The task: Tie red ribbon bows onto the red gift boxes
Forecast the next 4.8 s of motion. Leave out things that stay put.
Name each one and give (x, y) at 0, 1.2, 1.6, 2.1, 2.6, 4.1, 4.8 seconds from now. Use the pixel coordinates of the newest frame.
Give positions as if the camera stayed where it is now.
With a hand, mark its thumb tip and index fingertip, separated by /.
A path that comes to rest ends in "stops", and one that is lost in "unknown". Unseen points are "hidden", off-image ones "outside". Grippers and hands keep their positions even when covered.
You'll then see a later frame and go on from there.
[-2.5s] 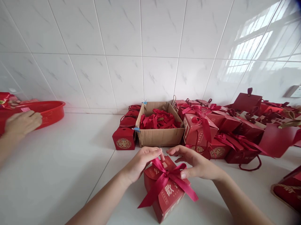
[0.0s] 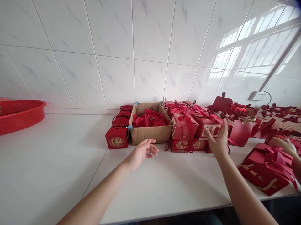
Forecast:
red gift box with gold emblem: (117, 137) (117, 137) (117, 137) (117, 137) (117, 137) (110, 139) (113, 141)
left hand: (151, 139)/(155, 143) (157, 145)/(159, 150) (155, 142)/(159, 150) (155, 143)/(159, 151) (152, 144)/(150, 142) (93, 131)/(93, 131) (82, 138)/(93, 134)
right hand: (204, 129)/(226, 118) (194, 137)/(215, 126) (193, 137)/(212, 126) (195, 137)/(205, 127) (176, 159)/(170, 157) (176, 158)/(172, 152) (176, 157)/(172, 151)

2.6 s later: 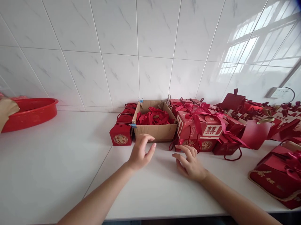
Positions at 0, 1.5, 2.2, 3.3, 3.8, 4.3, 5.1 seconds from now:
red gift box with gold emblem: (121, 134) (114, 136) (117, 138) hidden (117, 141) (118, 145) (121, 150)
left hand: (155, 143)/(153, 140) (98, 127)/(98, 128) (88, 134)/(98, 131) unknown
right hand: (180, 159)/(174, 156) (180, 158)/(176, 151) (180, 157)/(176, 150) (164, 159)/(158, 157) (162, 158)/(157, 152) stops

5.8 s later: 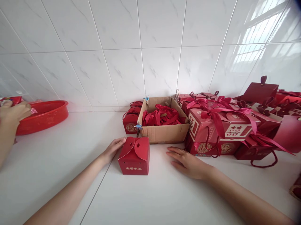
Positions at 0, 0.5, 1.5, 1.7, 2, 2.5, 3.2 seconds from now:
red gift box with gold emblem: (135, 156) (148, 163) stops
red satin ribbon: hidden hidden hidden hidden hidden (154, 114) (173, 96)
left hand: (128, 140)/(130, 144) (136, 145)/(138, 154) (136, 147)/(137, 156) (136, 146)/(136, 156) (136, 146)/(136, 157) (136, 146)/(139, 156) (136, 146)/(142, 154)
right hand: (173, 163)/(166, 154) (170, 139)/(166, 137) (156, 123)/(150, 118) (155, 123)/(150, 116) (154, 124)/(150, 122) (160, 112)/(153, 107) (187, 90)/(184, 75)

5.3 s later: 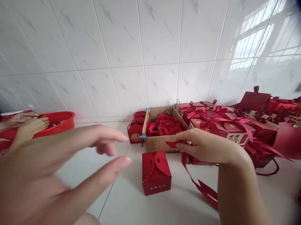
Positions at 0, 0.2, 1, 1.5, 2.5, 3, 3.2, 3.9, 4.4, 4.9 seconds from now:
red satin ribbon: (189, 173) (183, 183) (178, 185) (174, 185) (167, 152) (173, 159) (173, 168) (173, 169) (169, 164) (150, 154)
right hand: (178, 146)/(181, 153) (170, 153)/(180, 157) (170, 162)/(173, 166) (169, 162)/(172, 163) (198, 107)/(196, 109) (214, 102)/(210, 111) (169, 131)/(174, 137) (155, 156)/(158, 158) (158, 148)/(161, 153) (172, 171)/(172, 160)

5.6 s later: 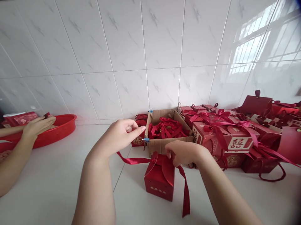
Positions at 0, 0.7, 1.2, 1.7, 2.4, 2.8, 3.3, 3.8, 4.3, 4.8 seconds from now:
red gift box with gold emblem: (163, 178) (164, 178) (164, 179) (164, 179) (158, 183) (167, 187) (167, 187) (168, 187) (167, 187) (165, 187)
red satin ribbon: (153, 161) (157, 160) (159, 161) (161, 161) (158, 166) (166, 167) stops
left hand: (146, 127)/(136, 138) (135, 123)/(105, 128) (130, 134)/(106, 136) (122, 134)/(109, 130) (150, 114)/(138, 101) (150, 113)/(140, 116) (156, 115)/(154, 107) (153, 113)/(156, 106) (147, 109)/(142, 105) (149, 110)/(144, 109)

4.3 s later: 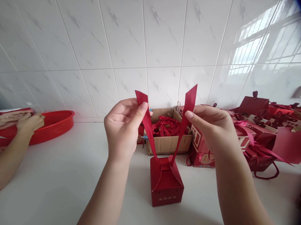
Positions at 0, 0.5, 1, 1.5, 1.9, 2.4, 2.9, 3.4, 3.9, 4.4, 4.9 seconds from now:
left hand: (148, 105)/(143, 102) (150, 106)/(144, 106) (144, 105)/(138, 105) (148, 105)/(137, 104) (147, 105)/(134, 103) (141, 103)/(130, 103) (146, 104)/(135, 105) (145, 104)/(135, 106) (147, 104)/(143, 100) (146, 104)/(141, 104) (150, 107)/(149, 98)
right hand: (187, 114)/(187, 113) (188, 113)/(189, 112) (191, 111)/(194, 111) (189, 112)/(192, 110) (190, 112)/(193, 111) (193, 108)/(196, 108) (191, 110)/(192, 112) (191, 111)/(191, 112) (190, 111)/(189, 112) stops

